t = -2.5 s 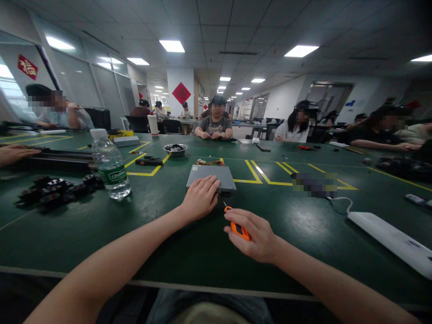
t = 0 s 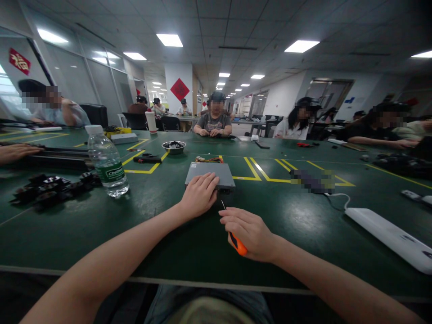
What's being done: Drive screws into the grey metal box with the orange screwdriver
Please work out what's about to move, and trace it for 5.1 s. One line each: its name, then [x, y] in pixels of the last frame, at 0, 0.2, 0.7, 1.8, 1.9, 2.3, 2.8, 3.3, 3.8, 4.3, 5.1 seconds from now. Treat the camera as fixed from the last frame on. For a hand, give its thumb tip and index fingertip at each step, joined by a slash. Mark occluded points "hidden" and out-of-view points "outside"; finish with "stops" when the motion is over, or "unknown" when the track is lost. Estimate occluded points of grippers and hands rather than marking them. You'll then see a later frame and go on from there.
orange and black screwdriver: [230, 227] [230, 228] [238, 233] [247, 223] [247, 223] [248, 217] [250, 212] [252, 209] stops
right hand: [231, 232]/[224, 232] [230, 236]/[225, 237] [234, 241]/[231, 242] [245, 227]/[242, 230] [246, 226]/[242, 229] [242, 215]/[246, 209] [247, 214]/[248, 216] [248, 216]/[246, 220] [246, 217]/[245, 221] [247, 214]/[247, 219] [250, 217]/[245, 220]

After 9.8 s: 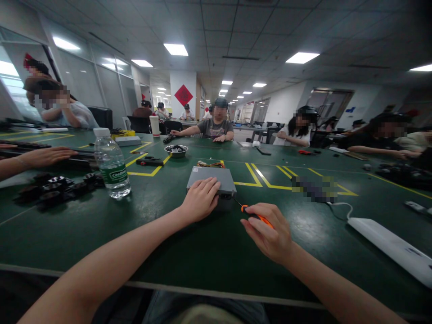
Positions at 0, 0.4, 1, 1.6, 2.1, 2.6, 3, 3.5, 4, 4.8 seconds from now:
orange and black screwdriver: [251, 213] [252, 214] [250, 218] [243, 224] [249, 226] [233, 237] [226, 246] [227, 236] [228, 233] [230, 231]
right hand: [247, 221]/[246, 224] [250, 220]/[247, 222] [246, 223]/[246, 225] [240, 231]/[237, 237] [247, 234]/[242, 229] [228, 258]/[225, 250] [221, 269]/[219, 262] [225, 260]/[220, 251] [223, 259]/[222, 248] [231, 257]/[226, 245]

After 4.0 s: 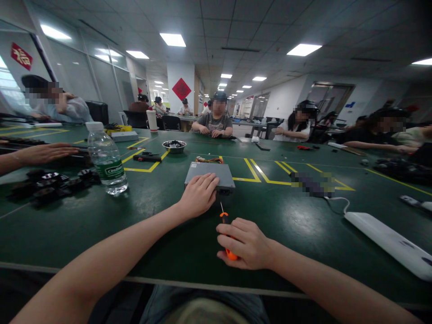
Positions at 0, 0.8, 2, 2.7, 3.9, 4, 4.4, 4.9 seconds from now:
orange and black screwdriver: [226, 228] [227, 226] [232, 218] [231, 215] [236, 212] stops
right hand: [220, 254]/[219, 243] [228, 251]/[223, 240] [230, 230]/[227, 235] [234, 232]/[227, 233] [238, 225]/[232, 228] [239, 226]/[232, 227] [237, 226]/[230, 226] [239, 223]/[235, 224]

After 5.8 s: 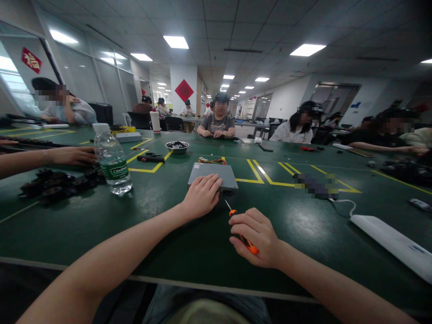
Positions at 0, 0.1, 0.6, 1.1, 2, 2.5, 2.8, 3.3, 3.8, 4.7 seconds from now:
orange and black screwdriver: [239, 225] [240, 224] [236, 227] [236, 228] [237, 226] [236, 227] [236, 225] [234, 227] [233, 230] [243, 234]
right hand: [234, 237]/[235, 236] [238, 233]/[233, 225] [231, 241]/[232, 238] [229, 250]/[232, 243] [233, 241]/[233, 230] [230, 247]/[229, 234] [234, 239]/[232, 230] [229, 248]/[230, 242] [229, 248]/[228, 244] [237, 247]/[238, 248]

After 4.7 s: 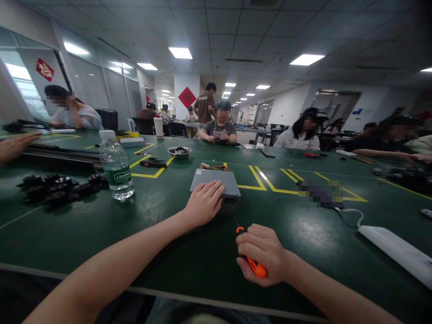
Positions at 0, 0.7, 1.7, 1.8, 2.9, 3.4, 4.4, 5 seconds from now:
orange and black screwdriver: [246, 245] [254, 242] [255, 237] [256, 237] [255, 234] [258, 223] [254, 225] [251, 228]
right hand: [241, 260]/[242, 260] [248, 253]/[249, 257] [251, 245]/[250, 249] [252, 245]/[251, 248] [252, 244]/[249, 245] [257, 231]/[255, 232] [248, 228]/[250, 239] [247, 234]/[246, 241]

